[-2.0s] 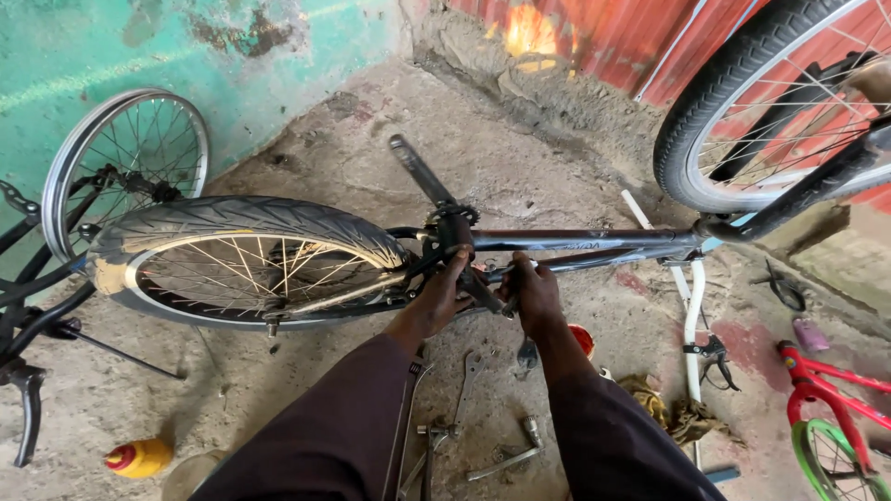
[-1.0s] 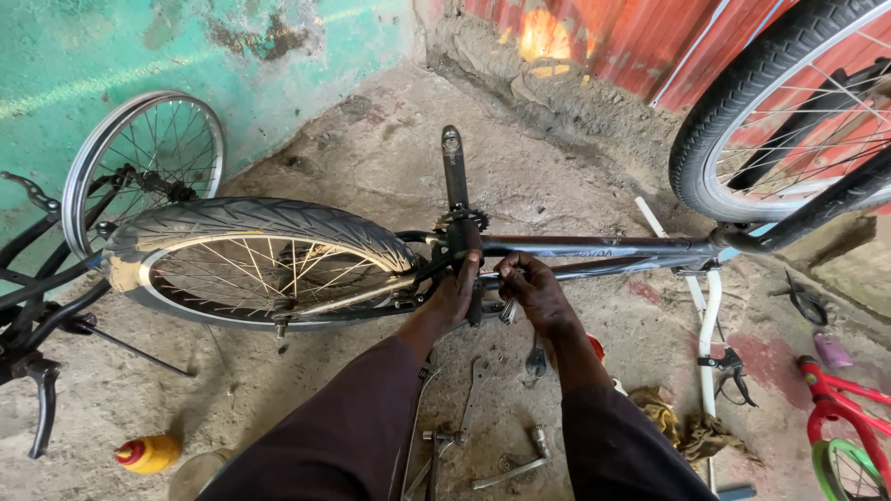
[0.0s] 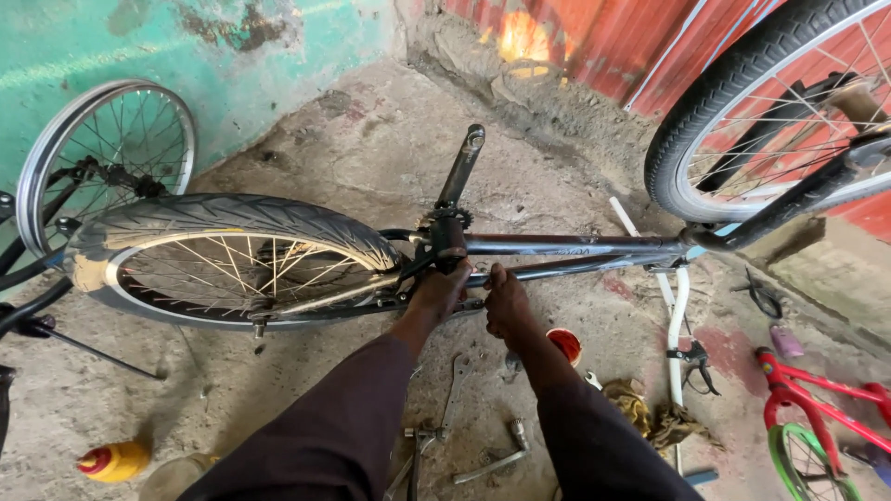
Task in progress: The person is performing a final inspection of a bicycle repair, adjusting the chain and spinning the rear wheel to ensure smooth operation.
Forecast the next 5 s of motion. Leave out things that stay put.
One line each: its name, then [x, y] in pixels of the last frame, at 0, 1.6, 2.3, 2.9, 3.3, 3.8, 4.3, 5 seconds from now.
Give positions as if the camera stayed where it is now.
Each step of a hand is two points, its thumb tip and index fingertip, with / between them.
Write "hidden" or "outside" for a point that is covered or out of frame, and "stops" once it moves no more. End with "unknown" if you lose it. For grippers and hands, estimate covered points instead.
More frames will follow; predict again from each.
black bicycle: [476, 246] [480, 248] [460, 247] stops
metal socket wrench: [483, 278] [442, 388] stops
left hand: [475, 262]/[469, 299] [289, 167]/[274, 166] [332, 222]/[298, 206] [326, 226]/[302, 209] [330, 225]/[303, 211] [333, 225]/[308, 209] [329, 226]/[310, 214] [335, 215]/[313, 206]
right hand: [505, 262]/[488, 281] [489, 301]/[444, 323] [462, 304]/[467, 302] [473, 249]/[441, 244] [385, 289]/[396, 292] [434, 279]/[435, 275] [452, 283]/[429, 272] [447, 295]/[432, 306]

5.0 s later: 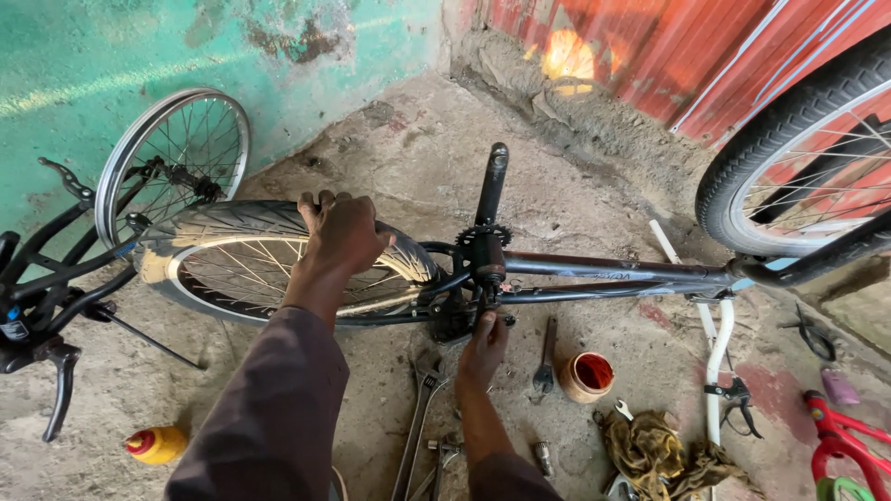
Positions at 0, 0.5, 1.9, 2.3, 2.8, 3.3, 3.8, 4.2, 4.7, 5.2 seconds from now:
dirty yellow-brown rag: [643, 449] [643, 449] [650, 452] [524, 341] [505, 286] [500, 303] [486, 313] [476, 323] [495, 308] [492, 317]
left hand: [390, 229]/[368, 218] [350, 161]/[339, 173] [513, 371]/[499, 349] [497, 359]/[490, 335] [495, 272]/[483, 259] [464, 283]/[454, 276] [465, 287]/[451, 284] [462, 284]/[448, 281] [470, 281]/[454, 273] [465, 280]/[458, 273]
right hand: [489, 312]/[472, 322] [521, 320]/[499, 319] [597, 448]/[612, 446] [550, 341]/[560, 344] [503, 273]/[505, 268] [491, 270]/[477, 271] [492, 309]/[489, 295] [520, 296]/[512, 295] [511, 277]/[513, 279] [512, 275]/[508, 281]

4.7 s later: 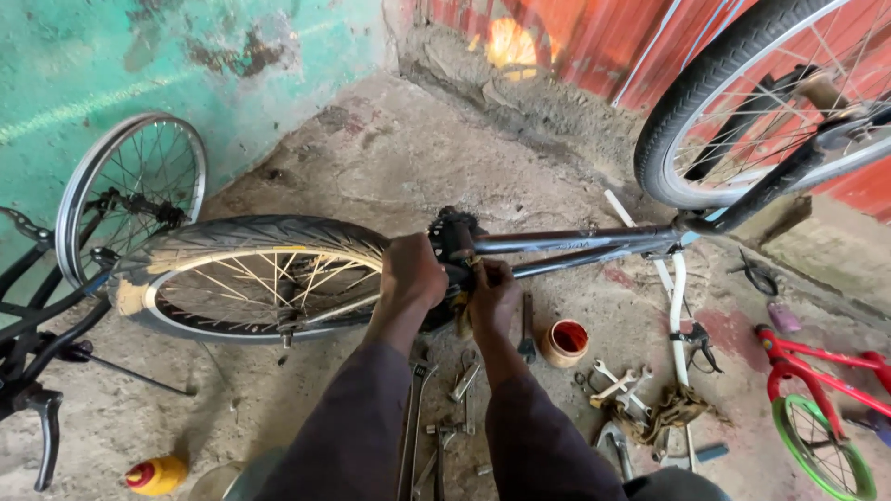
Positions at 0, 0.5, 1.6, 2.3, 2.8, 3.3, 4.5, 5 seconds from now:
dirty yellow-brown rag: [468, 292] [465, 301] [468, 298] [476, 294] [466, 309] [405, 317] [370, 300] [389, 389]
left hand: [441, 271]/[426, 265] [437, 270]/[429, 265] [424, 282]/[416, 275] [406, 285]/[397, 265] [449, 260]/[435, 260] [448, 240]/[441, 249] [366, 224]/[360, 228] [373, 278]/[370, 280]
right hand: [480, 262]/[482, 263] [480, 260]/[477, 266] [492, 275]/[481, 269] [499, 258]/[495, 258] [475, 276]/[474, 278] [429, 298]/[427, 291] [360, 307]/[365, 294] [425, 346]/[429, 338]

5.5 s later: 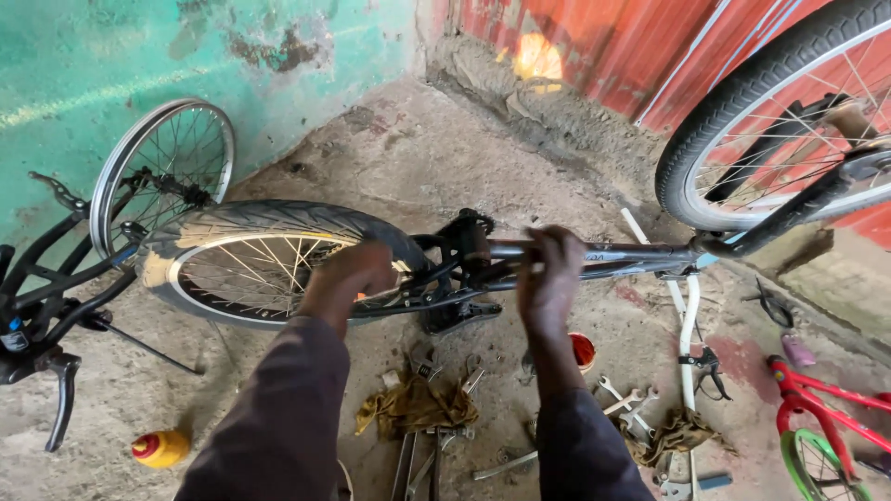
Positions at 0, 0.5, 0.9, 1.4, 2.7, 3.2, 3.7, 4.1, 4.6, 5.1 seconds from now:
bicycle chain: hidden hidden hidden hidden hidden hidden hidden [479, 204] [455, 195] [415, 153]
left hand: [387, 276]/[378, 288] [373, 176]/[380, 179] [360, 169]/[371, 175] [358, 174]/[357, 176] [366, 191]/[356, 192] [411, 222]/[411, 217] [487, 194]/[483, 202] [482, 213]/[483, 206] [497, 299]/[460, 272] [498, 287]/[477, 268]
right hand: [522, 254]/[521, 241] [451, 424]/[450, 427] [547, 318]/[543, 310] [486, 296]/[530, 290] [443, 311]/[462, 322] [503, 326]/[504, 297] [523, 287]/[524, 255] [469, 223]/[469, 200] [487, 177]/[486, 176] [451, 119]/[448, 117]

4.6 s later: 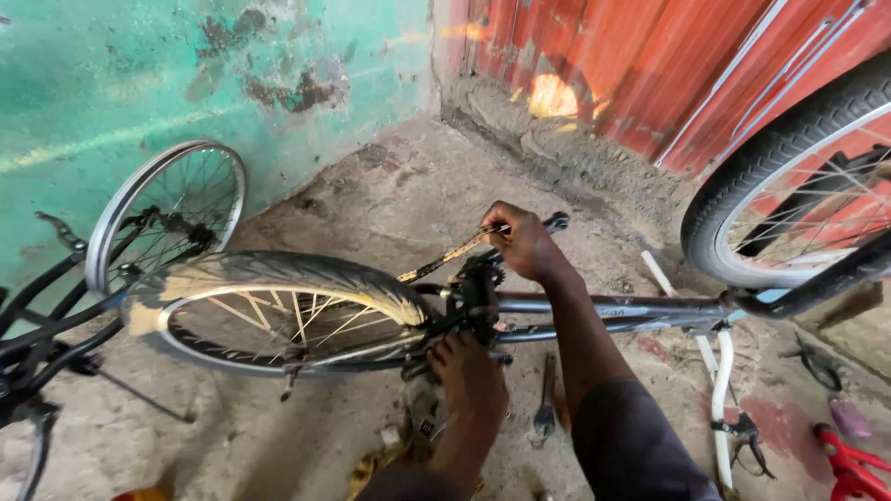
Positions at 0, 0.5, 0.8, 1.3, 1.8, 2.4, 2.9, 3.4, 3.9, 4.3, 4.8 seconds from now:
bicycle chain: [452, 255] [410, 211] [414, 234] [410, 246] [436, 263] [437, 269] [447, 272] stops
left hand: [500, 361]/[460, 330] [502, 348]/[479, 325] [510, 342]/[512, 334] [507, 344]/[494, 328] [515, 343]/[515, 330] [511, 344]/[511, 331] [513, 343]/[513, 332] [512, 346]/[508, 334] [504, 351]/[487, 330] [473, 381]/[448, 346] [430, 380]/[437, 383]
right hand: [488, 234]/[488, 232] [449, 173]/[445, 171] [433, 198]/[432, 199] [443, 231]/[437, 226] [470, 257]/[472, 259] [485, 261]/[485, 260] [487, 277]/[488, 269] [493, 283]/[504, 285] [536, 248]/[523, 257] [525, 295]/[528, 297] [492, 481]/[501, 453]

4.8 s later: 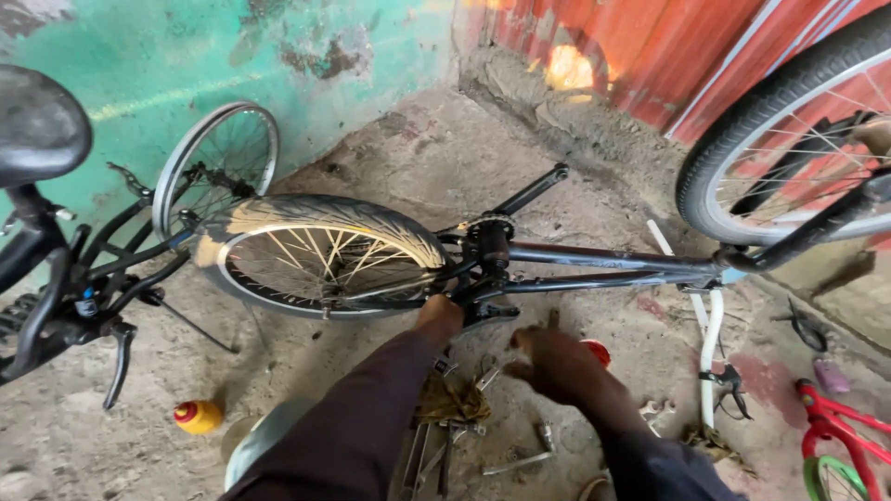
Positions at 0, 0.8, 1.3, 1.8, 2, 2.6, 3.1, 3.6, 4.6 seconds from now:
black bicycle: [511, 253] [509, 249] [519, 248] [507, 249] [508, 252] [512, 227] [513, 226] [554, 176] [539, 176]
left hand: [451, 309]/[456, 314] [393, 295]/[395, 298] [428, 253]/[419, 261] [403, 307]/[402, 301] [413, 287]/[398, 280] [418, 261]/[419, 248] [430, 240]/[424, 236] [429, 158]/[432, 164] [525, 144]/[528, 145]
right hand: [504, 366]/[511, 351] [508, 371]/[507, 348] [514, 372]/[519, 349] [518, 368]/[523, 350] [519, 370]/[524, 351] [516, 408]/[510, 385] [502, 405]/[495, 381] [497, 407]/[492, 383] [545, 371]/[543, 342]

